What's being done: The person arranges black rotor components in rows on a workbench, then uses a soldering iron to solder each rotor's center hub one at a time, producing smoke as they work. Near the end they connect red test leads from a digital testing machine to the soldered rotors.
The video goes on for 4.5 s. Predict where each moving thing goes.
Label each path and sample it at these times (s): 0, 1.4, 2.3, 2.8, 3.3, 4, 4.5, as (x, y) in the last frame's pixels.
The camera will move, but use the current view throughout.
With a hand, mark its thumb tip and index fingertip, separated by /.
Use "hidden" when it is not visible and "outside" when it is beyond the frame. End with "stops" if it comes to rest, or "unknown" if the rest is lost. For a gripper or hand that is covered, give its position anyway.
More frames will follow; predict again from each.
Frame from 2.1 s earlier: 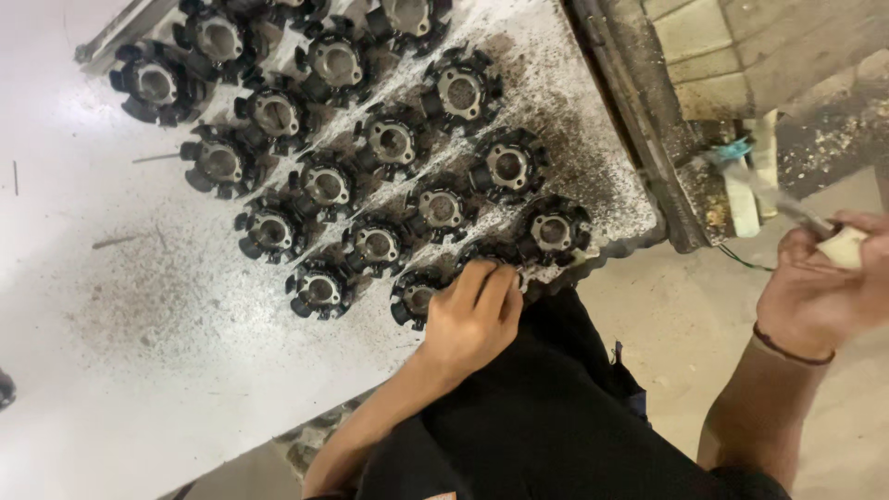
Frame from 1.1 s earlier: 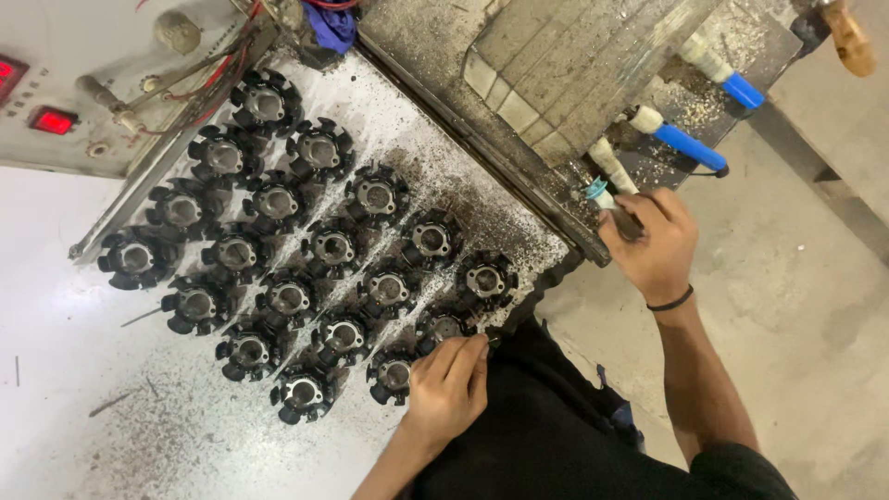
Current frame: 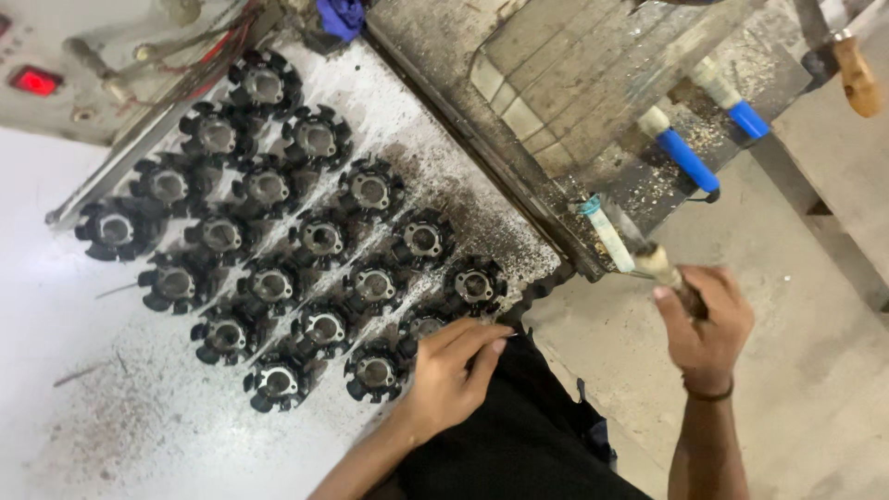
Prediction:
cream-handled soldering iron: (664, 272) (563, 334) (560, 296) (501, 281) (483, 275) (440, 220) (394, 224)
thin solder wire: (510, 333) (463, 308) (428, 276) (409, 258) (397, 255) (360, 201) (361, 198)
left hand: (498, 340)/(506, 331) (453, 321)/(453, 307) (382, 299)/(383, 267) (394, 280)/(396, 258) (395, 279)/(395, 259) (347, 227)/(348, 206) (354, 230)/(352, 212)
right hand: (659, 284)/(673, 271) (568, 345)/(565, 317) (563, 294)/(565, 280) (506, 283)/(511, 265) (490, 280)/(490, 257) (457, 217)/(463, 198) (400, 216)/(409, 196)

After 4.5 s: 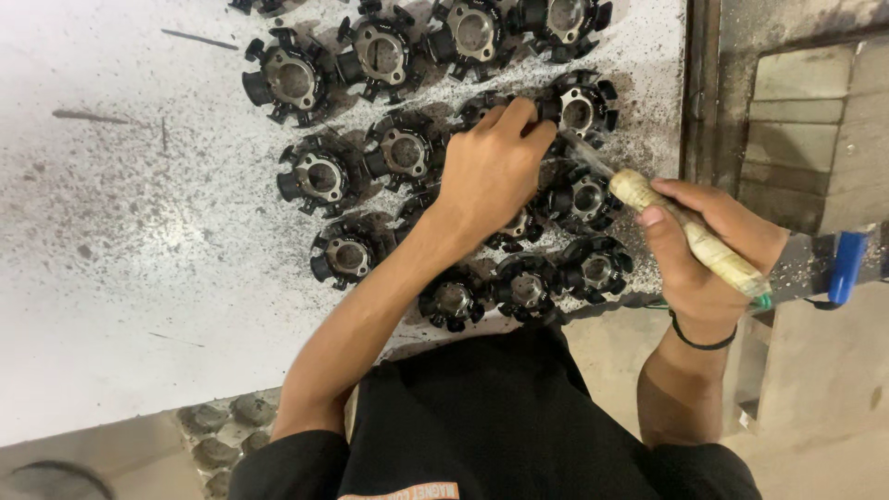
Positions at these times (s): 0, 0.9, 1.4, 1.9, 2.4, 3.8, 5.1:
cream-handled soldering iron: (658, 211) (670, 129) (665, 97) (715, 61) outside outside (595, 80)
thin solder wire: (560, 129) (534, 19) (550, 27) (537, 10) hidden outside hidden
left hand: (524, 156)/(540, 138) (497, 34)/outside (512, 53)/(527, 37) (517, 42)/(531, 16) outside outside (392, 16)/outside
right hand: (647, 198)/(668, 181) (673, 126)/(677, 109) (662, 95)/(665, 77) (722, 57)/(719, 38) outside outside (597, 63)/(592, 40)

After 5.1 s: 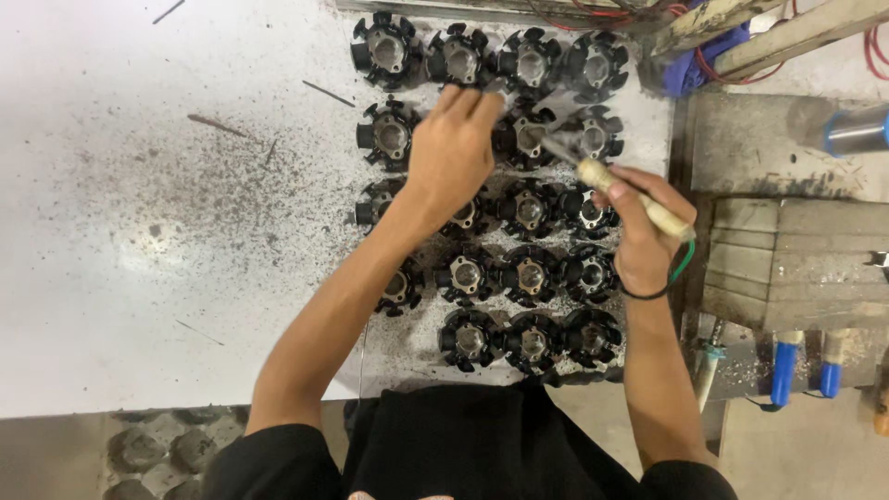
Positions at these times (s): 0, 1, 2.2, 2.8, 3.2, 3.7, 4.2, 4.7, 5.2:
cream-handled soldering iron: (617, 189) (622, 185) (604, 290) (598, 373) (598, 368) (618, 380) (592, 450) (588, 452) (549, 437)
thin solder wire: hidden (512, 146) (515, 226) (513, 296) (518, 298) (494, 296) (514, 367) (521, 368) (455, 358)
left hand: (479, 116)/(496, 95) (497, 149)/(507, 140) (497, 230)/(504, 218) (486, 309)/(503, 288) (496, 313)/(508, 294) (486, 308)/(489, 298) (491, 374)/(505, 361) (500, 381)/(517, 363) (421, 377)/(447, 355)
right hand: (620, 178)/(617, 163) (621, 185)/(617, 171) (597, 288)/(604, 275) (598, 379)/(607, 361) (592, 368)/(600, 347) (619, 380)/(620, 363) (593, 458)/(598, 435) (580, 446)/(591, 428) (555, 443)/(557, 424)

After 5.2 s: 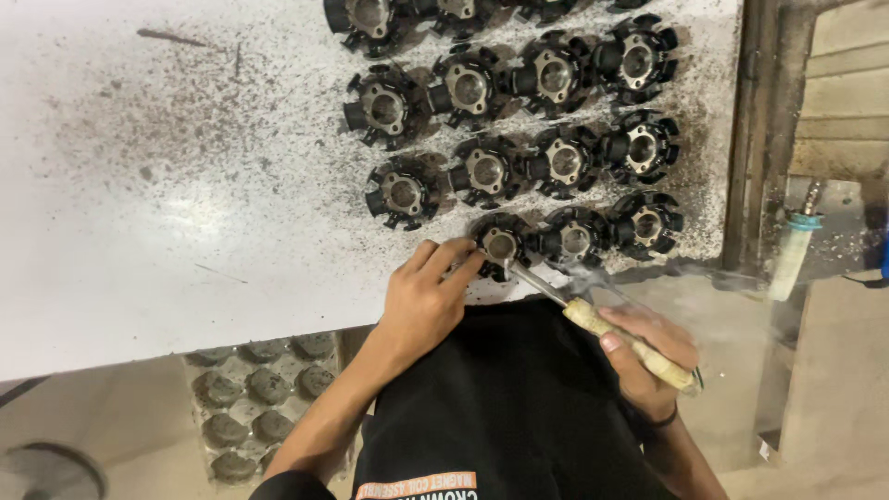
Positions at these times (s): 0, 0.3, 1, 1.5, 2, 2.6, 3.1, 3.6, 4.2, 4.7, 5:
cream-handled soldering iron: (606, 331) (589, 333) (612, 321) (586, 259) (547, 259) (586, 167) (557, 147) (599, 106) (570, 42) outside outside
thin solder wire: (489, 257) (478, 265) (463, 275) (464, 189) (477, 188) (442, 96) (460, 102) (419, 54) outside outside outside
left hand: (454, 282)/(479, 254) (455, 281)/(471, 262) (440, 287)/(447, 265) (441, 211)/(451, 185) (460, 217)/(467, 186) (417, 124)/(429, 84) (443, 135)/(448, 111) (381, 107)/(396, 72) (419, 24)/(427, 7) (432, 14)/outside outside
right hand: (612, 336)/(614, 315) (586, 334)/(588, 313) (601, 316)/(600, 291) (584, 261)/(591, 237) (537, 257)/(545, 233) (585, 170)/(589, 152) (546, 143)/(552, 119) (600, 98)/(601, 80) (570, 41)/(572, 17) outside outside

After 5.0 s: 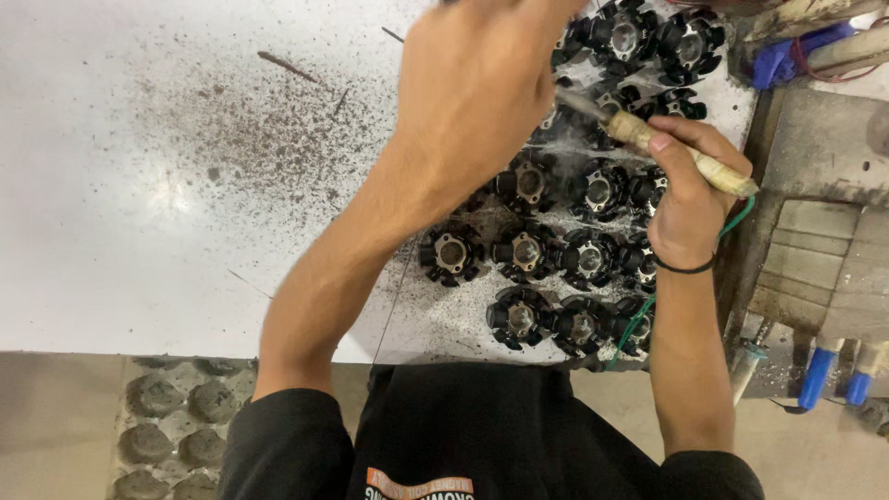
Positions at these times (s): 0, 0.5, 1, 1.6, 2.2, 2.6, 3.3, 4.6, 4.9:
cream-handled soldering iron: (656, 144) (648, 89) (641, 57) (602, 57) (576, 17) (590, 10) (566, 153) (549, 247) (537, 248)
thin solder wire: (533, 80) (539, 27) (545, 31) (456, 7) (467, 10) outside (453, 107) (441, 193) (443, 194)
left hand: (521, 66)/(535, 48) (509, 46)/(520, 31) (526, 44)/(535, 30) (432, 26)/(447, 2) (450, 19)/(459, 6) (450, 2)/outside (425, 126)/(440, 107) (415, 207)/(429, 189) (423, 208)/(433, 192)
right hand: (662, 133)/(662, 121) (647, 85)/(652, 73) (629, 50)/(633, 42) (599, 56)/(603, 43) (561, 10)/(561, 5) (581, 5)/(577, 0) (558, 148)/(560, 134) (543, 251)/(545, 231) (525, 244)/(530, 229)

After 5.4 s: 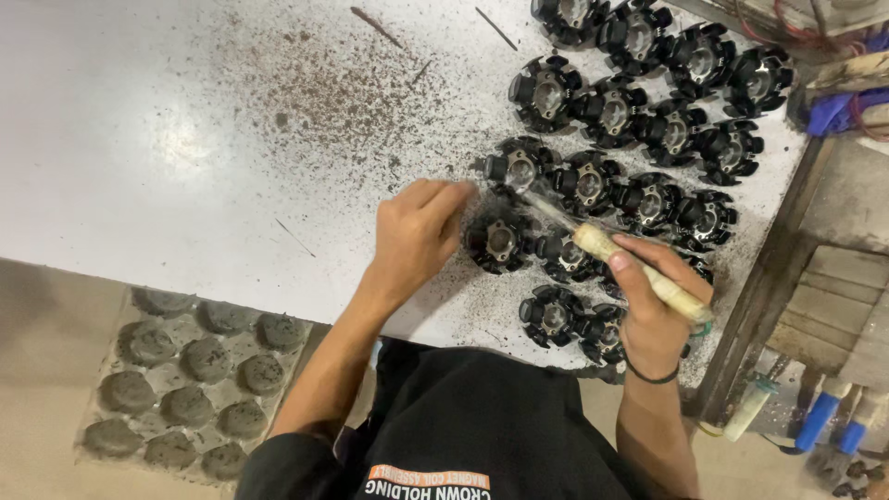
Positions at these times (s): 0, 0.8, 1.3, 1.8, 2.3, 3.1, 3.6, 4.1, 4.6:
cream-handled soldering iron: (620, 260) (562, 337) (549, 342) (685, 401) (787, 482) (799, 407) stops
blue-handled soldering iron: (824, 407) (824, 407) (824, 407) (824, 407) (824, 407) (801, 424) (684, 442) (748, 456) (801, 400)
thin solder wire: (476, 186) (483, 253) (486, 254) (619, 408) (625, 442) (605, 427) (685, 466) (648, 412) (633, 409)
left hand: (467, 204)/(477, 195) (453, 266)/(475, 249) (469, 263)/(481, 249) (602, 408)/(607, 402) (620, 439)/(618, 437) (600, 426)/(598, 423) (671, 458)/(683, 459) (641, 405)/(644, 411) (629, 407)/(627, 411)
right hand: (615, 258)/(617, 242) (553, 334)/(565, 315) (536, 339)/(550, 321) (667, 403)/(690, 383) outside/(786, 473) (782, 432)/(801, 443) (668, 443)/(692, 446) (730, 451)/(744, 464) (823, 429)/(827, 426)

